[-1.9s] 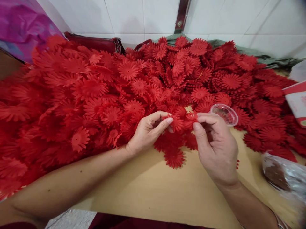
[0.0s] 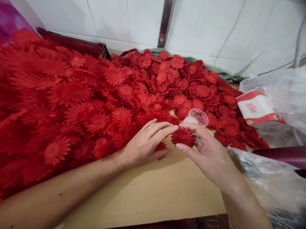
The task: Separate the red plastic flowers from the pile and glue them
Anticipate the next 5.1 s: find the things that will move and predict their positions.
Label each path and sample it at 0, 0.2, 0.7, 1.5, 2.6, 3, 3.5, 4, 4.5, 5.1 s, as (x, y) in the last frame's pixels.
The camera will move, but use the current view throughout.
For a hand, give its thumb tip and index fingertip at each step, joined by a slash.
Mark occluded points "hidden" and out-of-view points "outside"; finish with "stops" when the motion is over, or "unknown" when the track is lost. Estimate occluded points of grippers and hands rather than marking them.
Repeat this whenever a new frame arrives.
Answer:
stack of red plastic flowers: (183, 137) (169, 128) (168, 131) (167, 127) (168, 128) (171, 123) (163, 123) (162, 122) stops
left hand: (171, 150)/(177, 129) (167, 140)/(170, 122) (168, 142)/(174, 125) (167, 137)/(169, 124) (166, 132)/(164, 132) (164, 127)/(168, 124) (160, 123)/(159, 114) (161, 126)/(160, 114) (162, 129)/(161, 116) (159, 122)/(153, 117)
right hand: (178, 142)/(180, 126) (165, 134)/(166, 119) (162, 134)/(162, 130) (168, 129)/(166, 124) (159, 137)/(165, 126) (166, 129)/(174, 121) (166, 130)/(170, 120) (166, 129)/(167, 122) (168, 127)/(167, 125) (174, 124)/(173, 125)

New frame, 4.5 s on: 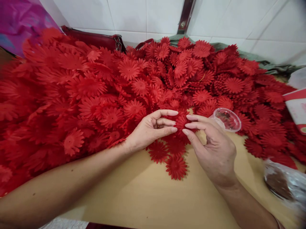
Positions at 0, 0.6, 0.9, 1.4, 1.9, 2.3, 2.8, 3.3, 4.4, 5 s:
stack of red plastic flowers: (182, 122) (179, 123) (169, 116) (178, 123) (182, 126) (184, 130) (183, 130) (169, 120) (177, 116) (183, 123)
left hand: (179, 130)/(178, 115) (176, 123)/(169, 116) (162, 115)/(170, 117) (177, 124)/(172, 127) (180, 132)/(179, 130) (180, 134)/(182, 126) (178, 129)/(178, 129) (168, 118)/(173, 114) (171, 120)/(170, 107) (181, 137)/(177, 115)
right hand: (187, 129)/(186, 127) (194, 125)/(193, 127) (196, 125)/(193, 126) (196, 127)/(186, 122) (184, 129)/(185, 122) (184, 129)/(184, 132) (183, 130)/(187, 137) (190, 125)/(191, 126) (190, 124)/(187, 117) (186, 129)/(185, 127)

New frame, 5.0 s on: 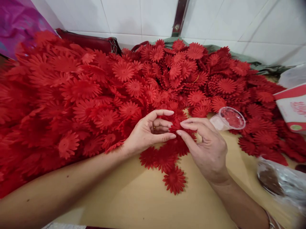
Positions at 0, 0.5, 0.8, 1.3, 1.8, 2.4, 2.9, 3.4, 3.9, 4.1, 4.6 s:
stack of red plastic flowers: (177, 123) (174, 122) (168, 113) (169, 115) (176, 124) (177, 126) (178, 124) (176, 127) (178, 130) stops
red plastic flower: hidden (189, 123) (195, 115) (193, 123) hidden hidden hidden hidden hidden hidden hidden
left hand: (175, 138)/(172, 115) (169, 123)/(167, 112) (161, 116)/(158, 105) (163, 117)/(161, 107) (175, 133)/(171, 118) (174, 128)/(170, 118) (174, 130)/(170, 118) (178, 132)/(174, 136) (178, 131)/(174, 136) (177, 128)/(171, 137) (177, 127)/(170, 137)
right hand: (181, 129)/(180, 128) (193, 121)/(191, 123) (205, 117)/(193, 117) (190, 123)/(193, 109) (180, 129)/(180, 126) (197, 122)/(194, 123) (180, 129)/(183, 120) (180, 130)/(178, 127) (185, 129)/(181, 135) (185, 128)/(183, 135) (190, 125)/(187, 135)

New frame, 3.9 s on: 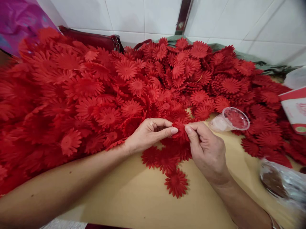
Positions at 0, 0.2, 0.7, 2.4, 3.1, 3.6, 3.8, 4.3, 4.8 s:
stack of red plastic flowers: (181, 130) (181, 129) (182, 129) (174, 114) (178, 125) (180, 126) (179, 126) (179, 126) (171, 114)
red plastic flower: hidden hidden hidden hidden hidden hidden hidden (192, 123) (196, 117)
left hand: (181, 131)/(176, 136) (180, 128)/(173, 137) (180, 127)/(172, 137) (169, 116)/(165, 123) (180, 128)/(175, 134) (179, 127)/(174, 134) (182, 131)/(176, 133) (177, 125)/(172, 130) (167, 114)/(164, 111)
right hand: (187, 128)/(184, 134) (188, 128)/(185, 135) (193, 125)/(190, 135) (201, 122)/(200, 118) (185, 128)/(182, 129) (188, 127)/(185, 128) (187, 128)/(183, 128) (194, 123)/(192, 124) (198, 119)/(198, 121)

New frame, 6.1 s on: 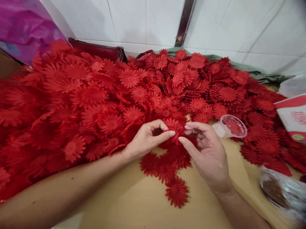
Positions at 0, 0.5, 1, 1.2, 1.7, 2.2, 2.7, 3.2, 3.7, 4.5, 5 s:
stack of red plastic flowers: (174, 129) (175, 130) (173, 123) (172, 121) (177, 127) (174, 130) (178, 129) (180, 129) (178, 129) (182, 127) (181, 127)
left hand: (178, 133)/(167, 136) (180, 136)/(172, 139) (176, 130)/(169, 131) (176, 131)/(172, 127) (179, 137)/(176, 135) (178, 136)/(167, 139) (181, 142)/(176, 141) (181, 140)/(179, 141) stops
right hand: (180, 137)/(187, 126) (183, 135)/(181, 136) (204, 125)/(203, 128) (204, 124)/(204, 124) (180, 138)/(190, 126) (177, 142)/(180, 131) (182, 139)/(183, 139) (188, 136)/(189, 137) (182, 137)/(183, 135) (191, 135)/(193, 136) (189, 132)/(190, 134)

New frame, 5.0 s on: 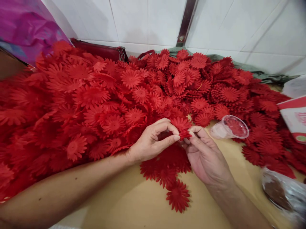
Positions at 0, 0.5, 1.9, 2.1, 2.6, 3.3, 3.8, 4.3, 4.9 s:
stack of red plastic flowers: (182, 127) (183, 135) (179, 132) (179, 128) (177, 130) (175, 131) (174, 128) (171, 135) (173, 129)
left hand: (181, 138)/(179, 140) (180, 140)/(178, 142) (179, 140)/(181, 133) (179, 137)/(175, 122) (180, 136)/(173, 131) (179, 133)/(171, 131) (175, 129)/(169, 128) (183, 140)/(174, 139) (176, 129)/(170, 125)
right hand: (189, 132)/(191, 135) (197, 126)/(197, 130) (200, 134)/(196, 125) (188, 136)/(190, 127) (182, 138)/(182, 132) (201, 131)/(192, 130) (193, 136)/(192, 122) (183, 140)/(179, 136) (205, 128)/(195, 128)

